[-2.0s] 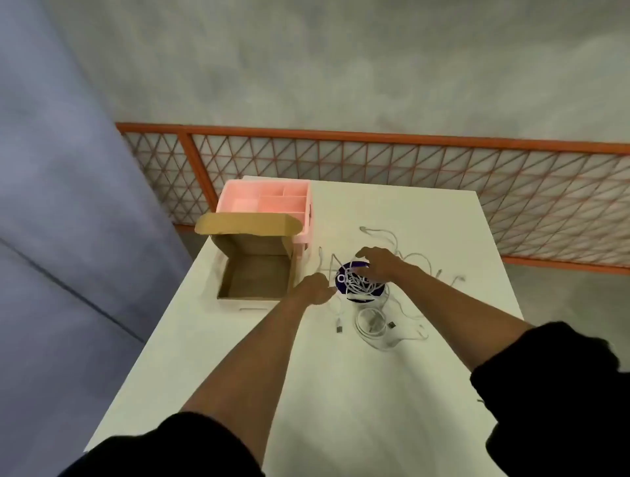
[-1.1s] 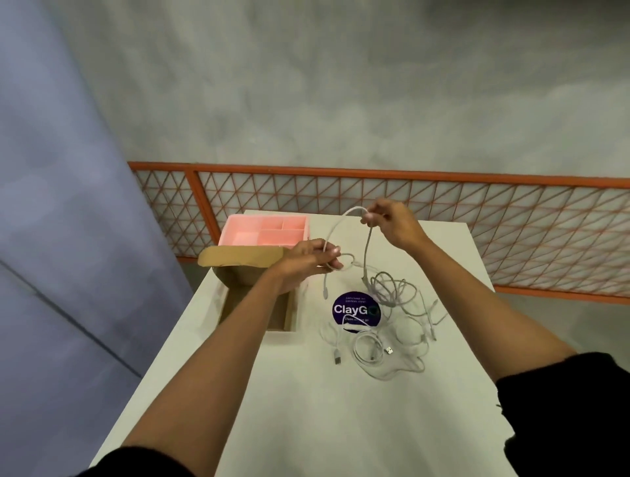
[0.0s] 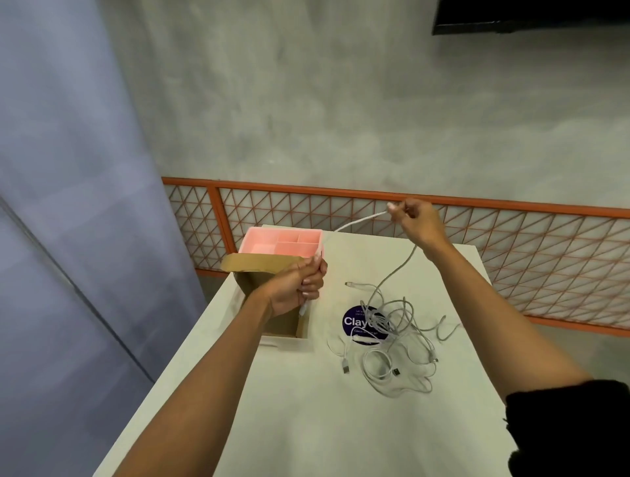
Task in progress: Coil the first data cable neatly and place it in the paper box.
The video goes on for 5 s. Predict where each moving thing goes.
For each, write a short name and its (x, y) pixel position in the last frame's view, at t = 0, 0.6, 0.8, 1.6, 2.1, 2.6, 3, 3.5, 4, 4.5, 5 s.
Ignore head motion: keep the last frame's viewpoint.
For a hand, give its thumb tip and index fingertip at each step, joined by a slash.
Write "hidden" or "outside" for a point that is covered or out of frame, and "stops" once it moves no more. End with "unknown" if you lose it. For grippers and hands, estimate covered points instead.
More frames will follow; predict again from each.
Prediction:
white data cable: (379, 216) (340, 282) (352, 276) (342, 262) (343, 239) (346, 230) (359, 226) (337, 256) (350, 263) (353, 243) (352, 219)
left hand: (321, 256)/(326, 271) (317, 225)/(342, 228) (326, 242)/(344, 255) (324, 239)/(325, 258) (314, 222)/(319, 232) (315, 207)/(326, 216) (325, 240)/(330, 253) (328, 220)/(342, 216) (345, 239)/(342, 249) (334, 205)/(345, 208) (323, 214)/(344, 231)
right hand: (387, 202)/(393, 219) (334, 277)/(340, 293) (337, 264)/(343, 277) (336, 244)/(343, 256) (346, 247)/(344, 261) (361, 246)/(360, 265) (387, 214)/(382, 233) (340, 278)/(346, 297) (355, 269)/(352, 267) (374, 289)/(374, 302) (389, 210)/(390, 234)

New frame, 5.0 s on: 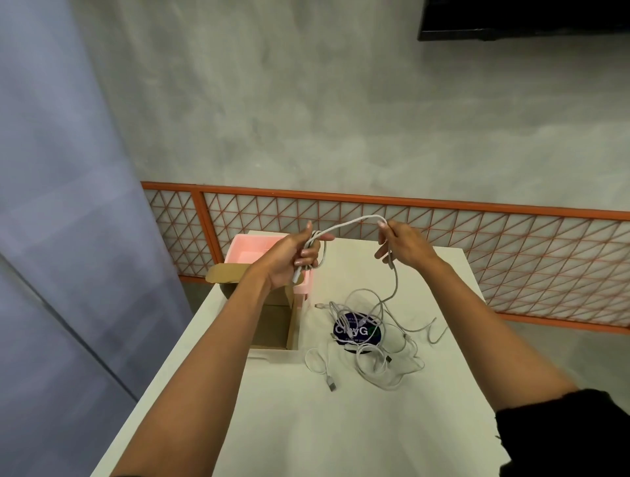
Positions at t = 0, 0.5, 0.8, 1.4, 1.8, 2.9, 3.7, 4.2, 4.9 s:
white data cable: (343, 228) (329, 232) (333, 245) (336, 260) (338, 251) (325, 240) (336, 259) (343, 260) (346, 272)
left hand: (313, 223)/(335, 241) (309, 214)/(314, 241) (322, 218)/(320, 246) (330, 235)/(328, 250) (324, 229)/(331, 246) (307, 222)/(324, 226) (342, 243)/(339, 254) (338, 250)/(352, 265) (348, 269)/(346, 280)
right hand: (380, 218)/(381, 242) (378, 199)/(375, 217) (355, 254)/(347, 244) (342, 239)/(340, 249) (342, 225)/(353, 244) (361, 249)/(367, 269) (353, 284)/(348, 277) (367, 256)/(374, 242) (383, 226)/(392, 236)

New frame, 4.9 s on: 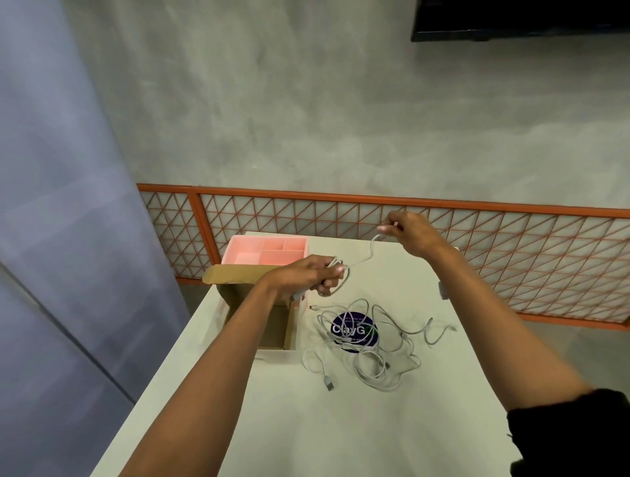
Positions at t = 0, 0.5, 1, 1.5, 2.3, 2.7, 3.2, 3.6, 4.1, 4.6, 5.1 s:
white data cable: (342, 271) (334, 263) (340, 257) (342, 258) (347, 259) (347, 258) (335, 243) (342, 260) (343, 260) (333, 257) (333, 254)
left hand: (344, 269)/(342, 279) (323, 236)/(320, 252) (333, 239)/(337, 252) (342, 233)/(336, 249) (340, 241)/(333, 259) (338, 243)/(335, 255) (319, 217)/(316, 237) (339, 235)/(325, 256) (343, 234)/(329, 255) (330, 232)/(332, 249) (325, 237)/(327, 255)
right hand: (378, 225)/(387, 235) (355, 268)/(357, 293) (360, 236)/(356, 252) (351, 249)/(351, 257) (351, 228)/(362, 251) (344, 227)/(359, 248) (356, 294)/(354, 295) (381, 233)/(384, 233) (352, 244)/(351, 246) (334, 260)/(337, 259) (342, 205)/(344, 212)

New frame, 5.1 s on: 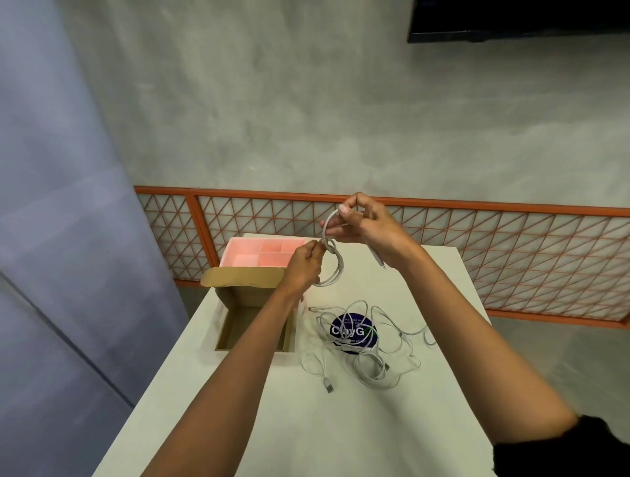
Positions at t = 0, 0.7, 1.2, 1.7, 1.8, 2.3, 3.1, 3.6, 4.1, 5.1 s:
white data cable: (331, 256) (331, 264) (328, 263) (334, 266) (333, 266) (330, 267) (314, 258) (308, 253) (331, 261) (319, 257)
left hand: (323, 239)/(325, 257) (324, 245)/(332, 258) (333, 248)/(334, 254) (340, 251)/(339, 257) (340, 252)/(339, 259) (332, 253)/(333, 261) (314, 241)/(313, 248) (308, 231)/(309, 240) (318, 247)/(328, 254) (328, 246)/(326, 239)
right hand: (339, 207)/(342, 214) (376, 186)/(374, 191) (384, 242)/(376, 245) (362, 240)/(375, 243) (358, 240)/(369, 243) (339, 253)/(330, 264) (340, 217)/(344, 224) (352, 196)/(353, 207) (405, 197)/(397, 198) (361, 266)/(364, 268)

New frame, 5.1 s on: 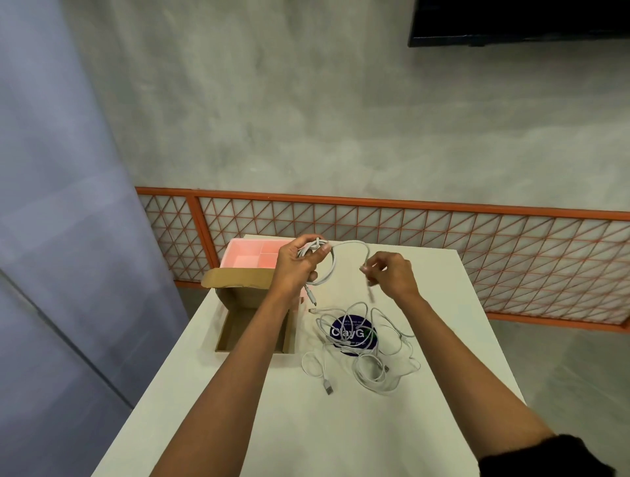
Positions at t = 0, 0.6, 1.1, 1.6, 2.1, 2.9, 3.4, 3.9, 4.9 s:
white data cable: (320, 259) (319, 262) (317, 258) (305, 252) (300, 250) (306, 249) (314, 254) (308, 252) (315, 260)
left hand: (329, 247)/(327, 241) (327, 251)/(326, 244) (323, 245)/(321, 240) (308, 235)/(301, 232) (303, 233)/(299, 234) (291, 227)/(296, 238) (329, 248)/(327, 230) (320, 241)/(317, 237) (326, 247)/(323, 243)
right hand: (362, 268)/(365, 270) (336, 257)/(332, 256) (318, 261)/(314, 260) (336, 233)/(335, 242) (338, 216)/(337, 225) (385, 192)/(382, 196) (393, 193)/(389, 196) (363, 257)/(363, 247) (323, 249)/(313, 259)

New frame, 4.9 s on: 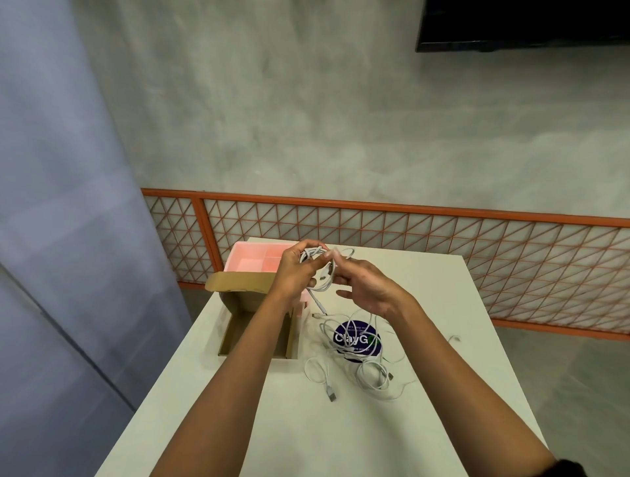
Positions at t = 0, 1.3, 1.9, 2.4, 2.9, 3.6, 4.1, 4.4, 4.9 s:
white data cable: (320, 266) (301, 257) (316, 269) (319, 263) (324, 270) (323, 263) (323, 257) (322, 255) (329, 256)
left hand: (331, 253)/(328, 248) (306, 240)/(300, 238) (330, 265)/(321, 253) (333, 260)/(333, 243) (339, 264)/(339, 254) (336, 250)/(335, 247) (332, 245)/(329, 241) (328, 241)/(323, 237) (344, 255)/(336, 238)
right hand: (328, 255)/(318, 265) (348, 239)/(340, 247) (379, 223)/(364, 233) (367, 247)/(361, 246) (365, 252)/(365, 252) (326, 265)/(321, 267) (343, 251)/(338, 254) (345, 248)/(338, 254) (371, 250)/(362, 251)

